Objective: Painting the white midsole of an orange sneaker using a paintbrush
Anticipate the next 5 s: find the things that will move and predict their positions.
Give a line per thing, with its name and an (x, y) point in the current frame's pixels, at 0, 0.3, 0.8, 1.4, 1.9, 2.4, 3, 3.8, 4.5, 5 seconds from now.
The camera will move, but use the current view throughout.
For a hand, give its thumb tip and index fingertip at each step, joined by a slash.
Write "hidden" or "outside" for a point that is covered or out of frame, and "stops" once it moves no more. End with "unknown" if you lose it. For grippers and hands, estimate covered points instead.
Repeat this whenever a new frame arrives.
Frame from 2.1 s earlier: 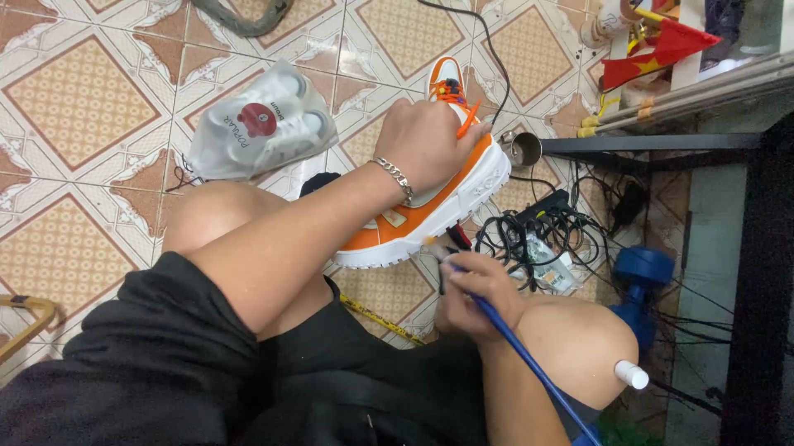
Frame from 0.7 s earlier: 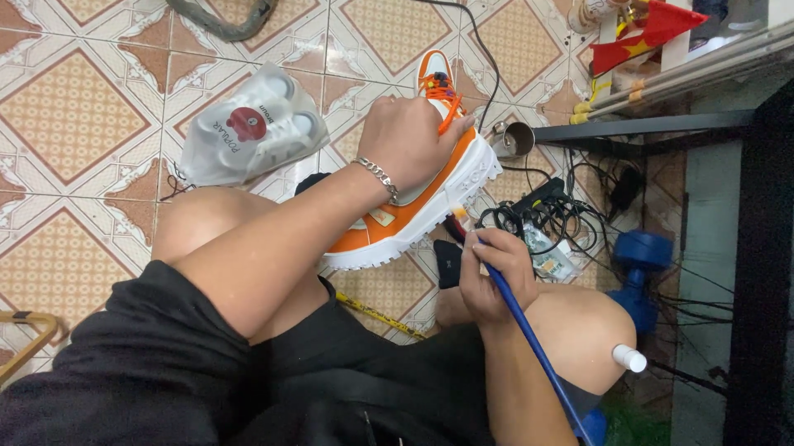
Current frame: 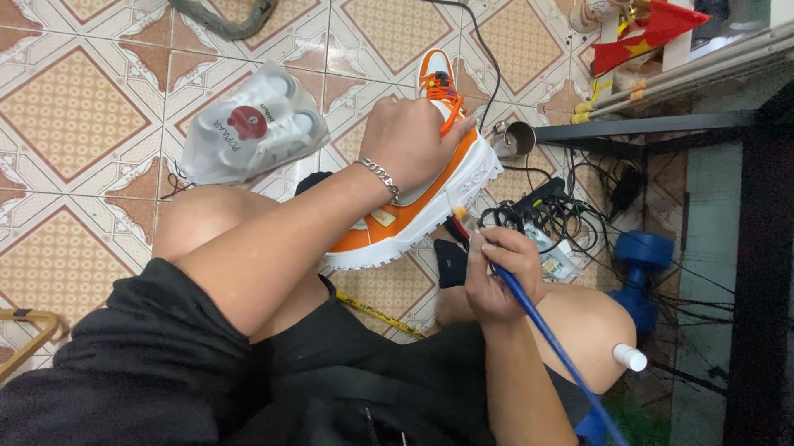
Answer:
orange and white sneaker: (416, 204) (416, 206) (416, 210) (420, 192) (419, 192) (419, 204) (418, 202) (416, 202) (424, 199) (440, 206)
blue-handled paintbrush: (537, 321) (532, 320) (480, 327) (473, 327) (459, 327) (544, 321) (558, 310) (586, 317) (578, 319) (664, 368)
left hand: (462, 121)/(431, 154) (461, 120)/(431, 154) (469, 136)/(434, 165) (476, 145)/(436, 164) (476, 144)/(437, 163) (472, 128)/(437, 156) (473, 135)/(434, 165) (476, 150)/(430, 172) (486, 150)/(436, 176) (481, 141)/(424, 177)
right hand: (478, 227)/(480, 250) (469, 227)/(474, 248) (439, 238)/(443, 245) (440, 229)/(441, 234) (442, 228)/(438, 235) (467, 228)/(474, 251) (490, 217)/(495, 243) (503, 224)/(512, 250) (496, 225)/(505, 251) (617, 280)/(624, 319)

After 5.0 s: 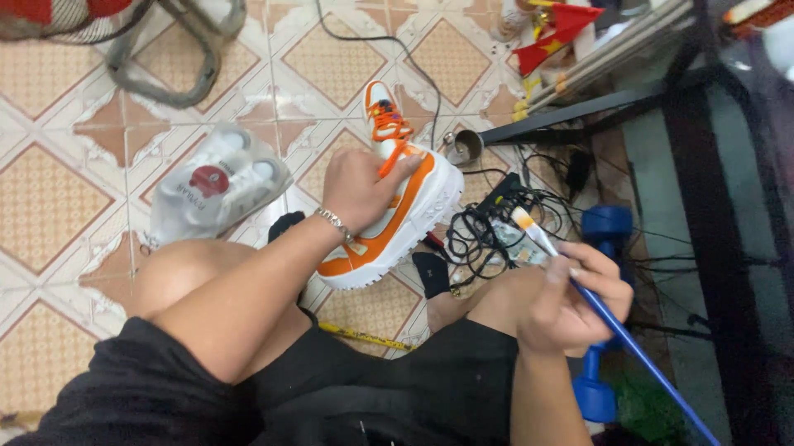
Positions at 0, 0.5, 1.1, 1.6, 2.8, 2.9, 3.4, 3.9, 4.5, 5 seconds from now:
orange and white sneaker: (395, 221) (387, 221) (385, 230) (381, 231) (384, 229) (381, 229) (385, 229) stops
blue-handled paintbrush: (612, 322) (752, 401) (736, 415) (731, 408) (580, 319) (555, 300) (536, 298) stops
left hand: (417, 156)/(375, 197) (406, 171)/(365, 208) (394, 167)/(358, 212) (393, 167)/(355, 213) (428, 178)/(393, 202) (428, 176)/(394, 202) (433, 175)/(392, 207) (432, 179)/(391, 211) (436, 181)/(394, 210) (435, 186)/(391, 211)
right hand: (555, 252)/(571, 286) (663, 329)/(677, 346) (629, 318)/(637, 333) (631, 316)/(635, 330) (505, 257)/(529, 280) (490, 244)/(509, 265) (464, 246)/(486, 266) (461, 244)/(480, 265) (461, 243)/(482, 267) (466, 238)/(486, 264)

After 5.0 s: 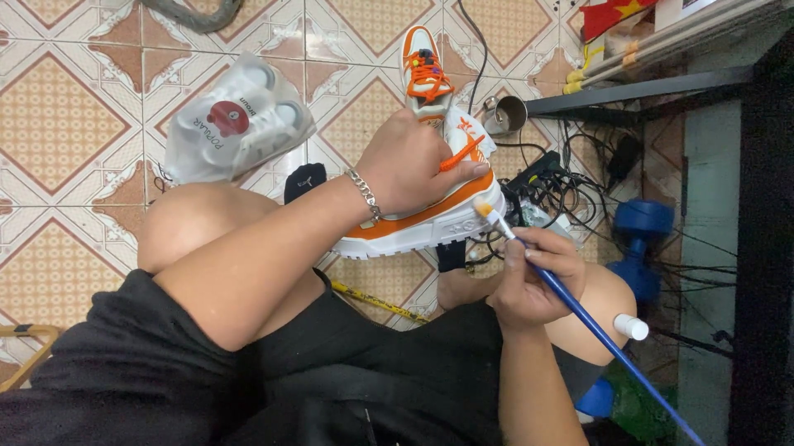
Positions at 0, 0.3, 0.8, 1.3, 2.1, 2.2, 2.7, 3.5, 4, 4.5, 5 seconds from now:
orange and white sneaker: (419, 213) (418, 213) (419, 214) (416, 212) (415, 212) (414, 210) (400, 198) (399, 197) (399, 198) (411, 209) (414, 212)
blue-handled paintbrush: (579, 312) (576, 317) (578, 317) (588, 312) (593, 312) (588, 323) (523, 339) (564, 328) (589, 317) (576, 330) (590, 329)
left hand: (484, 165)/(426, 186) (480, 166)/(424, 186) (481, 168)/(425, 184) (480, 169)/(428, 183) (476, 165)/(426, 185) (476, 167)/(425, 187) (474, 184)/(429, 184) (473, 188)/(433, 185) (474, 194)/(433, 189) (471, 180)/(425, 183) (475, 166)/(427, 185)
right hand: (511, 232)/(528, 263) (510, 234)/(526, 262) (507, 233)/(522, 259) (520, 230)/(534, 259) (517, 225)/(529, 253) (516, 231)/(527, 260) (469, 237)/(471, 257) (499, 223)/(501, 244) (509, 222)/(511, 241) (498, 232)/(501, 252) (518, 233)/(526, 261)

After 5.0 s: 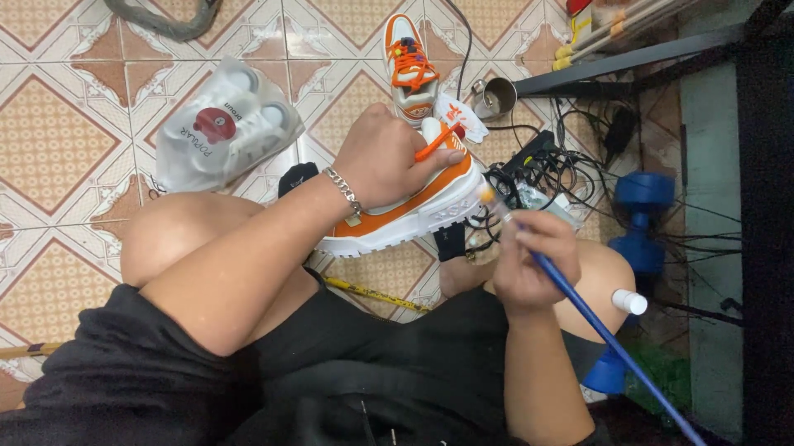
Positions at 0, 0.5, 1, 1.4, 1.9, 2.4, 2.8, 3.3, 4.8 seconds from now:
orange and white sneaker: (399, 204) (401, 205) (400, 206) (401, 206) (402, 206) (401, 207) (403, 205) (415, 195) (398, 187)
blue-handled paintbrush: (582, 307) (585, 299) (585, 301) (582, 302) (574, 317) (575, 304) (591, 309) (722, 379) (783, 434)
left hand: (456, 152)/(410, 176) (457, 157)/(409, 181) (459, 156)/(407, 187) (460, 153)/(408, 183) (451, 138)/(405, 176) (453, 141)/(408, 179) (451, 135)/(401, 174) (420, 108)/(388, 165) (400, 97)/(368, 157)
right hand: (504, 217)/(515, 244) (493, 217)/(506, 242) (498, 221)/(514, 247) (491, 219)/(509, 246) (488, 225)/(501, 253) (499, 213)/(510, 238) (534, 215)/(541, 245) (675, 311)/(704, 333) (674, 329)/(692, 342)

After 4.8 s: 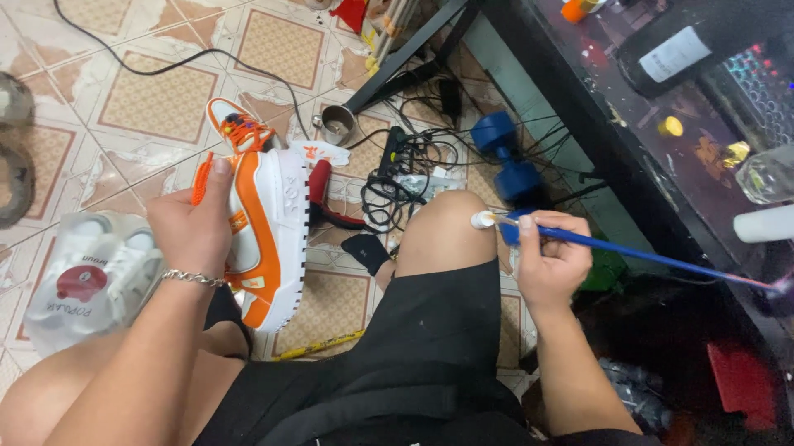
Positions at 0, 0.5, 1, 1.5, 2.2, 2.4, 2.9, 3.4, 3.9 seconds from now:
blue-handled paintbrush: (627, 250) (514, 245) (426, 244) (414, 265) (415, 277) (432, 260) (424, 264) stops
left hand: (221, 165)/(224, 226) (257, 156)/(253, 197) (271, 154)/(245, 205) (276, 157)/(249, 204) (277, 157)/(250, 205) (276, 157)/(251, 206) stops
right hand: (527, 221)/(543, 223) (441, 224)/(465, 223) (354, 239)/(373, 235) (341, 253)/(359, 251) (344, 253)/(359, 256) (365, 229)/(380, 234) (353, 242)/(370, 244) (350, 248)/(368, 248) (358, 243)/(374, 248)

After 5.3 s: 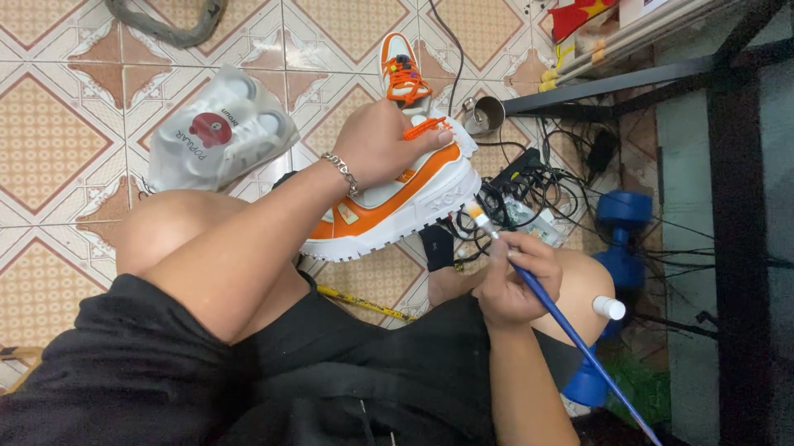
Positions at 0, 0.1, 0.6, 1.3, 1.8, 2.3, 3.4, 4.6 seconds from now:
orange and white sneaker: (393, 201) (394, 201) (393, 200) (394, 202) (394, 202) (395, 205) (395, 205) (393, 218)
blue-handled paintbrush: (558, 318) (544, 314) (548, 318) (497, 323) (500, 320) (498, 324) (509, 327) (735, 429)
left hand: (444, 129)/(401, 165) (446, 130)/(402, 167) (445, 131)/(404, 166) (447, 141)/(408, 175) (446, 148)/(406, 176) (443, 148)/(406, 175) (445, 145)/(404, 175) (410, 156)/(371, 198)
right hand: (497, 233)/(506, 259) (483, 235)/(495, 257) (486, 241)/(498, 268) (457, 233)/(458, 252) (457, 234)/(459, 248) (453, 245)/(460, 253) (450, 244)/(454, 261) (647, 314)/(654, 337)

